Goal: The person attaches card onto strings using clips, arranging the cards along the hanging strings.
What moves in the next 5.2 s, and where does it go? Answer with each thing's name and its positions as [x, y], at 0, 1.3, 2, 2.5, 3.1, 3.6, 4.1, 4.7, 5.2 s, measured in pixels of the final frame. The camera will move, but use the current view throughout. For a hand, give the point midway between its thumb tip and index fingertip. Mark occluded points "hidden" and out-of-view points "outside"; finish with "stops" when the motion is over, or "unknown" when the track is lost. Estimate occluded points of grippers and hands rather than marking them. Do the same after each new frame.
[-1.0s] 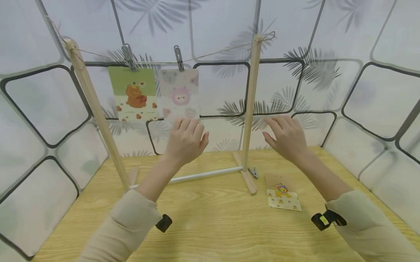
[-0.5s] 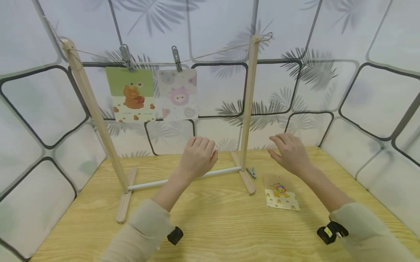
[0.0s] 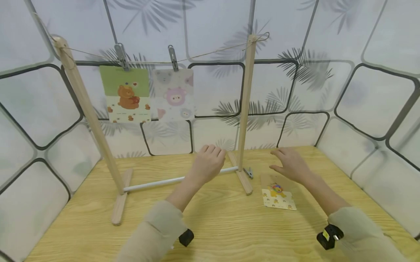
left hand: [223, 155] [245, 169] [248, 175] [247, 176] [250, 178] [252, 177] [256, 173] [258, 170] [254, 169]
right hand: [270, 160] [274, 177] [273, 179] [271, 181] [272, 181] [271, 182] [273, 180] [273, 178] [271, 173]

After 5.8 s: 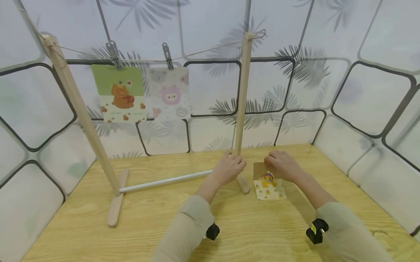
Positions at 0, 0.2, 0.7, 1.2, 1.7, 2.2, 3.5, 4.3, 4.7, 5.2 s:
yellow and brown cartoon card: [268, 181] [268, 181] [259, 169] [250, 159] [240, 159] [234, 157] [236, 154] [235, 149] [234, 146] [232, 142]
left hand: [243, 165] [239, 165] [228, 161] [217, 160] [211, 157] [209, 156] [208, 145] [212, 138] [212, 132] [212, 117]
right hand: [266, 164] [265, 163] [263, 156] [258, 151] [248, 151] [241, 149] [242, 145] [241, 139] [240, 135] [238, 129]

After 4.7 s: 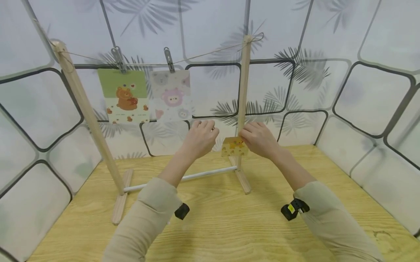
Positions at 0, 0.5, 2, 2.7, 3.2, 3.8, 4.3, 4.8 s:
yellow and brown cartoon card: [234, 146] [232, 142] [223, 121] [222, 112] [220, 107] [213, 100] [217, 99] [218, 92]
gray metal clip: hidden [211, 116] [207, 92] [203, 82] [199, 75] [199, 74] [199, 72] [199, 63]
left hand: [213, 132] [212, 118] [204, 88] [198, 78] [195, 72] [193, 70] [194, 68] [195, 60]
right hand: [240, 136] [238, 129] [233, 109] [233, 97] [230, 89] [227, 84] [231, 80] [232, 74]

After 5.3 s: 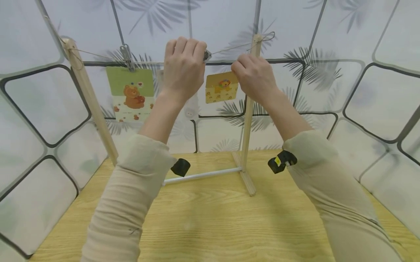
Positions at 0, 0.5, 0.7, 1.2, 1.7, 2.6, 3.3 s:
yellow and brown cartoon card: [222, 87] [219, 83] [220, 84] [221, 84] [223, 80] [226, 74] [228, 71]
left hand: [201, 52] [201, 51] [201, 51] [206, 53] [207, 58] [211, 57] [216, 55]
right hand: [237, 67] [236, 63] [237, 64] [239, 66] [240, 64] [241, 59] [238, 57]

